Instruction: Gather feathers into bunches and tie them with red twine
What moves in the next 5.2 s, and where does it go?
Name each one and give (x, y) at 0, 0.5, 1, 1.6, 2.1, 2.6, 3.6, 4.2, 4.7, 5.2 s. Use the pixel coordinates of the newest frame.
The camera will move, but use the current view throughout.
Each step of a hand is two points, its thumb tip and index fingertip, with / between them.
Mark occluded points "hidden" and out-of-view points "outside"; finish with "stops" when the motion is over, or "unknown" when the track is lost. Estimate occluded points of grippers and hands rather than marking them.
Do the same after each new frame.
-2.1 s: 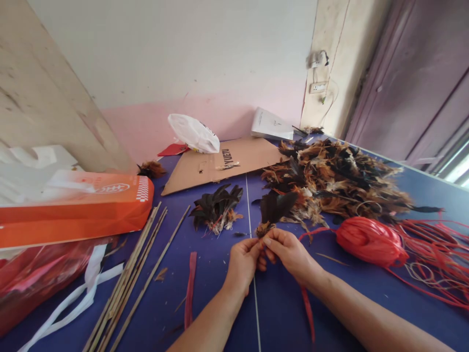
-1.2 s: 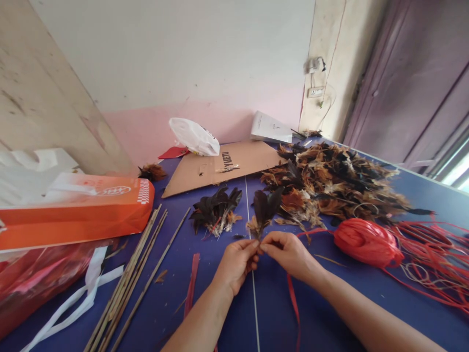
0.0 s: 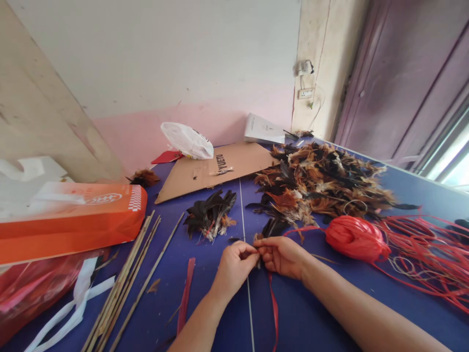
small black and brown feather bunch: (270, 233) (267, 231) (253, 230) (252, 231) (251, 231) (274, 234) (274, 231) (263, 229) (258, 230) (256, 225)
left hand: (259, 254)/(260, 257) (261, 252)/(259, 256) (262, 259)/(262, 269) (261, 253)/(262, 262) (260, 264)/(261, 261) (255, 255)/(263, 258) (247, 250)/(248, 255) (256, 253)/(252, 255) (256, 251)/(251, 254) (255, 259)/(253, 251)
right hand: (260, 243)/(256, 245) (260, 243)/(256, 244) (249, 242)/(251, 248) (265, 261)/(265, 262) (266, 252)/(258, 253) (265, 256)/(254, 256) (271, 259)/(269, 262) (269, 255)/(266, 260) (267, 258)/(264, 261) (265, 253)/(261, 256)

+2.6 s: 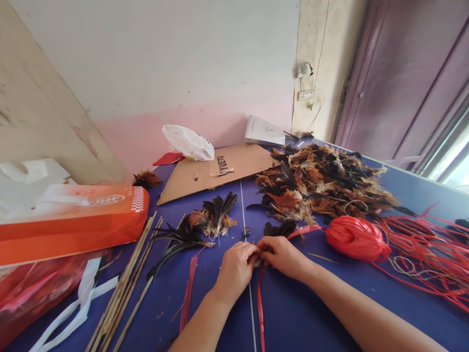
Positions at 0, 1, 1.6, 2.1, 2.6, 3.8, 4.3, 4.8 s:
small black and brown feather bunch: (276, 234) (275, 231) (265, 229) (258, 230) (257, 225) (216, 214) stops
left hand: (257, 255)/(264, 257) (248, 250)/(249, 255) (258, 253)/(254, 255) (257, 251)/(253, 254) (256, 259)/(254, 251) (238, 237)/(241, 237) (244, 243)/(249, 246) (251, 240)/(253, 235)
right hand: (266, 255)/(256, 255) (272, 259)/(270, 261) (270, 255)/(268, 260) (269, 258)/(266, 261) (267, 253)/(262, 255) (288, 219)/(287, 223) (269, 204)/(270, 205) (260, 207)/(265, 214)

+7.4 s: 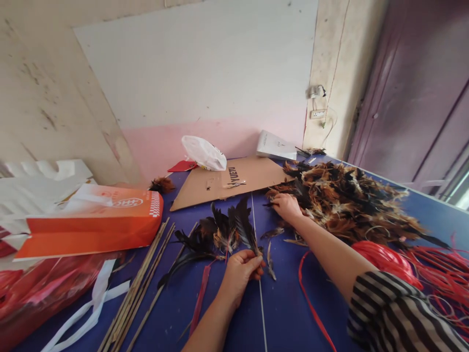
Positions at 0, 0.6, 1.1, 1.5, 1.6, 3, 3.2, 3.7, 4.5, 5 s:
long black feather bunch: (245, 227) (242, 229) (266, 237) (263, 233) (264, 233) (260, 232) (262, 230) (261, 230) (249, 230) (258, 227)
left hand: (263, 257)/(261, 260) (262, 255)/(261, 258) (270, 265)/(269, 268) (267, 259)/(267, 261) (268, 260)/(268, 261) (275, 264)/(278, 261) (276, 264)/(279, 261) (275, 265)/(276, 263) (274, 262)/(277, 267) (278, 266)/(284, 272)
right hand: (275, 205)/(272, 206) (291, 189)/(292, 193) (274, 213)/(273, 207) (274, 267)/(279, 274) (273, 269)/(277, 274) (277, 269)/(277, 267) (276, 267)/(278, 268) (276, 270)/(276, 270) (274, 272)/(271, 282) (274, 274)/(276, 286)

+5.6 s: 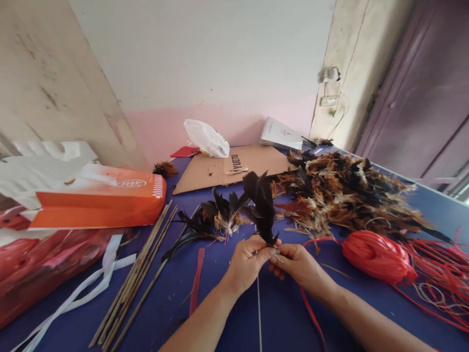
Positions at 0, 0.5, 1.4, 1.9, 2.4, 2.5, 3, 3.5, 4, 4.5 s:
long black feather bunch: (262, 207) (138, 175) (248, 203) (241, 200) (246, 203) (265, 213) (263, 212) (255, 208) stops
short red twine strip: (196, 281) (194, 298) (245, 295) (243, 293) (244, 276) (251, 289) (271, 301) (275, 289) (278, 285) (279, 295)
left hand: (274, 247)/(281, 242) (198, 211)/(201, 211) (262, 230)/(266, 232) (253, 232)/(258, 241) (258, 240)/(263, 241) (268, 253)/(271, 257) (271, 254)/(274, 263) (268, 250)/(271, 257) (269, 250)/(272, 254) (269, 247)/(267, 258)
right hand: (268, 256)/(268, 265) (204, 295)/(205, 293) (291, 237)/(292, 240) (267, 261)/(261, 261) (276, 249)/(270, 251) (282, 250)/(276, 251) (276, 250)/(274, 249) (277, 243)/(271, 243) (274, 247)/(272, 250) (272, 251)/(273, 255)

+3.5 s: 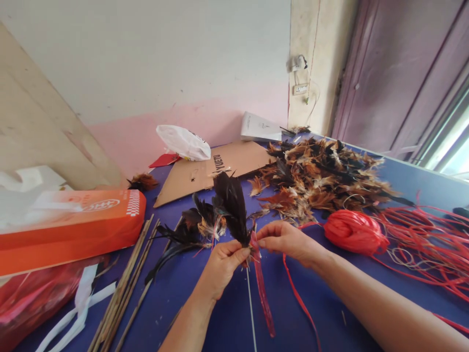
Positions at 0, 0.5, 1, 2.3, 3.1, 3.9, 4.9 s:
long black feather bunch: (234, 209) (234, 209) (238, 208) (242, 215) (245, 206) (264, 207) (281, 209)
short red twine strip: (262, 288) (266, 283) (268, 293) (288, 282) (282, 279) (278, 278) hidden
left hand: (251, 249)/(255, 256) (252, 250)/(257, 252) (252, 246)/(252, 258) (258, 252)/(265, 252) (253, 244)/(257, 254) (256, 251)/(259, 254) (255, 253)/(260, 264)
right hand: (259, 241)/(255, 241) (258, 245)/(257, 248) (257, 249)/(259, 253) (269, 214)/(272, 218) (259, 228)/(263, 233) (250, 236)/(256, 244) (248, 255)/(247, 266)

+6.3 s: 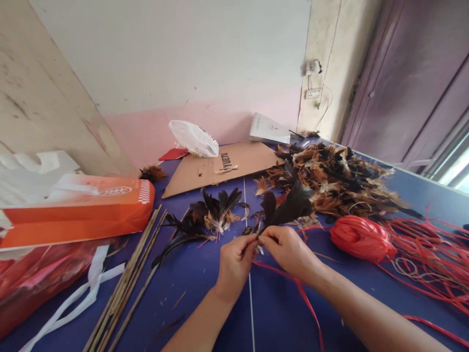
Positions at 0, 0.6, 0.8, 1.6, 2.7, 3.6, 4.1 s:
long black feather bunch: (284, 208) (265, 198) (276, 203) (269, 205) (260, 209) (249, 220) (252, 213)
short red twine strip: (278, 272) (287, 275) (290, 276) (285, 277) (287, 277) (294, 279) (292, 277)
left hand: (256, 242)/(260, 237) (251, 240)/(250, 239) (258, 249)/(257, 247) (255, 235)/(262, 236) (262, 245)/(266, 247) (265, 253)/(265, 252) (258, 245)/(256, 249)
right hand: (263, 238)/(265, 250) (265, 236)/(256, 229) (263, 244)/(247, 229) (263, 228)/(268, 238) (261, 233)/(268, 240) (262, 251)/(256, 241) (264, 241)/(255, 236)

